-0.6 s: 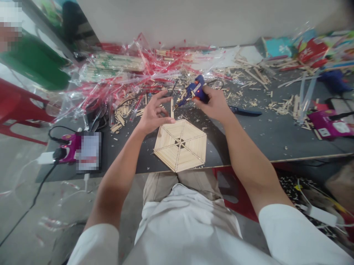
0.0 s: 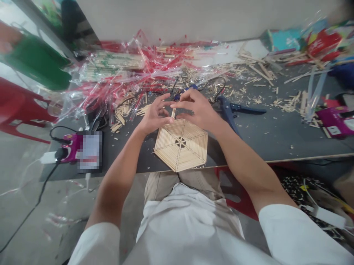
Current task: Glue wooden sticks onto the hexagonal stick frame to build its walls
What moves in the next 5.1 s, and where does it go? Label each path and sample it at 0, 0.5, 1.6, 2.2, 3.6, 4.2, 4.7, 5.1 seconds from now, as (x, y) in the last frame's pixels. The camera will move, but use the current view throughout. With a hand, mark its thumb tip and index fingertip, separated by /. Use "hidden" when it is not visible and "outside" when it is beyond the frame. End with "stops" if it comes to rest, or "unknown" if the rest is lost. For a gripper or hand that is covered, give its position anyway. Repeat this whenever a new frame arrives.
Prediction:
blue hot glue gun: (188, 91) (188, 91) (188, 91) (188, 91) (194, 94) (206, 79) (199, 82) (198, 85)
strip of glued wooden sticks: (174, 113) (176, 109) (179, 107) (178, 108) (178, 113) (172, 106) stops
left hand: (173, 124)/(171, 94) (172, 120)/(172, 99) (177, 115)/(175, 118) (177, 123)/(178, 97) (175, 129)/(177, 98) (171, 123)/(169, 89) stops
right hand: (176, 116)/(171, 110) (180, 108)/(177, 108) (181, 106)/(176, 107) (179, 108)/(176, 109) (192, 103)/(198, 93) (203, 94)/(206, 82) (192, 97)/(195, 89) (193, 99)/(195, 92)

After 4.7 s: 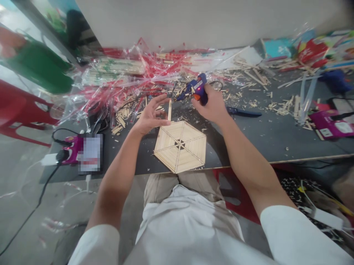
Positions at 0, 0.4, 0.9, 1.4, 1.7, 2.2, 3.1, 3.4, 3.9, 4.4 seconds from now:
blue hot glue gun: (197, 87) (196, 89) (195, 90) (196, 89) (197, 88) (201, 88) (202, 93) stops
strip of glued wooden sticks: (170, 110) (170, 110) (170, 111) (170, 110) (170, 110) (160, 101) (134, 89) (139, 92) (163, 104) (168, 108)
thin wooden stick: hidden hidden hidden hidden hidden hidden (155, 116) (156, 121) (178, 105) (174, 105)
left hand: (170, 126)/(168, 95) (170, 125)/(168, 95) (171, 125)/(168, 96) (171, 125)/(169, 96) (171, 125)/(169, 95) (161, 116)/(157, 89) (128, 91)/(134, 84) (138, 96)/(138, 86) (169, 120)/(157, 90) (172, 122)/(165, 93)
right hand: (191, 101)/(194, 93) (191, 102)/(194, 96) (190, 102)/(193, 97) (193, 101)/(195, 95) (194, 99)/(196, 93) (195, 102)/(202, 94) (164, 112)/(163, 114) (166, 114)/(163, 114) (183, 115)/(181, 115) (174, 116)/(177, 116)

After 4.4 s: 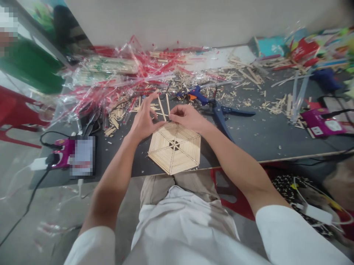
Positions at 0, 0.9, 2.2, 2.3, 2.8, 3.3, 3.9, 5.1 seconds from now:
strip of glued wooden sticks: (161, 108) (158, 108) (165, 110) (165, 110) (165, 110) (166, 111) (170, 112) (173, 116)
thin wooden stick: (168, 105) (168, 136) (175, 111) (174, 112) (174, 112) (174, 113) stops
left hand: (166, 123)/(158, 93) (163, 121)/(156, 94) (170, 124)/(161, 95) (170, 124)/(161, 95) (170, 125)/(162, 95) (171, 126)/(163, 95) (173, 129)/(164, 94) (175, 132)/(166, 93)
right hand: (168, 116)/(171, 117) (169, 137)/(165, 138) (177, 101)/(179, 96) (176, 102)/(179, 97) (175, 103)/(177, 97) (174, 104)/(175, 98) (173, 104)/(175, 98) (170, 107)/(173, 103)

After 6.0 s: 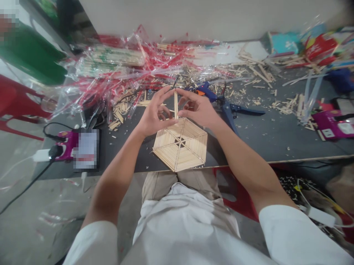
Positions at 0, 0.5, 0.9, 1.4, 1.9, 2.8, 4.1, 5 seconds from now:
left hand: (179, 122)/(171, 86) (176, 123)/(170, 87) (177, 124)/(170, 85) (178, 122)/(173, 87) (175, 114)/(176, 99) (171, 105)/(172, 103) (172, 110)/(177, 110) (181, 116)/(181, 115)
right hand: (176, 116)/(173, 91) (176, 115)/(172, 93) (177, 112)/(175, 84) (175, 113)/(174, 105) (176, 110)/(173, 108) (177, 108)/(174, 106) (175, 115)/(176, 111) (177, 108)/(176, 106)

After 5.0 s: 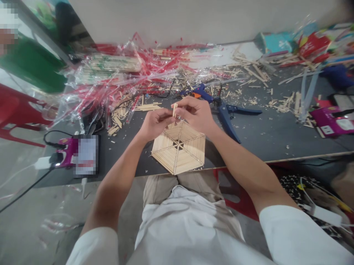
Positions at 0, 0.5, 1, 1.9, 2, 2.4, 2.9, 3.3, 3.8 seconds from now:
strip of glued wooden sticks: (175, 110) (176, 107) (176, 109) (167, 113) (167, 119) stops
thin wooden stick: (176, 110) (178, 108) (178, 109) (168, 114) hidden hidden hidden hidden hidden
thin wooden stick: hidden hidden hidden hidden hidden (156, 117) (154, 118) (157, 109) (168, 109)
left hand: (178, 119)/(178, 118) (175, 115)/(175, 113) (174, 116)/(174, 114) (163, 116)/(163, 116) (162, 114)/(163, 116) (153, 109)/(156, 109) (146, 122)/(147, 124) (154, 113)/(157, 114) (167, 114)/(165, 98)
right hand: (173, 112)/(172, 110) (170, 114)/(174, 105) (182, 98)/(177, 105) (182, 102)/(176, 105) (182, 103)/(175, 106) (176, 111)/(175, 112) (187, 101)/(182, 102) (174, 108)/(171, 102) (167, 114)/(170, 118)

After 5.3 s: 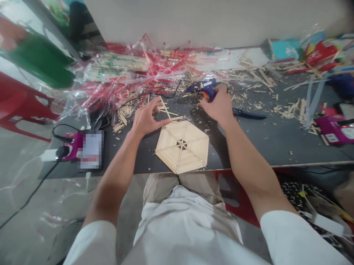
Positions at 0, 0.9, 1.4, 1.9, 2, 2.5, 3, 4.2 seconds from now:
blue hot glue gun: (208, 88) (193, 98) (192, 98) (192, 97) (192, 97) (195, 94) (196, 93) (202, 93)
thin wooden stick: (165, 107) (164, 107) (166, 108) (166, 109) (166, 109) (169, 110) (170, 110) (156, 102)
left hand: (169, 121)/(161, 97) (170, 122)/(163, 97) (169, 122)/(164, 98) (170, 124)/(165, 99) (170, 124)/(165, 98) (171, 126)/(168, 98) (173, 127)/(170, 98) (163, 113)/(151, 91)
right hand: (201, 99)/(210, 90) (192, 110)/(194, 107) (192, 110)/(193, 107) (192, 109)/(192, 104) (193, 108)/(192, 104) (193, 106)/(194, 100) (192, 103)/(194, 97) (176, 114)/(172, 110)

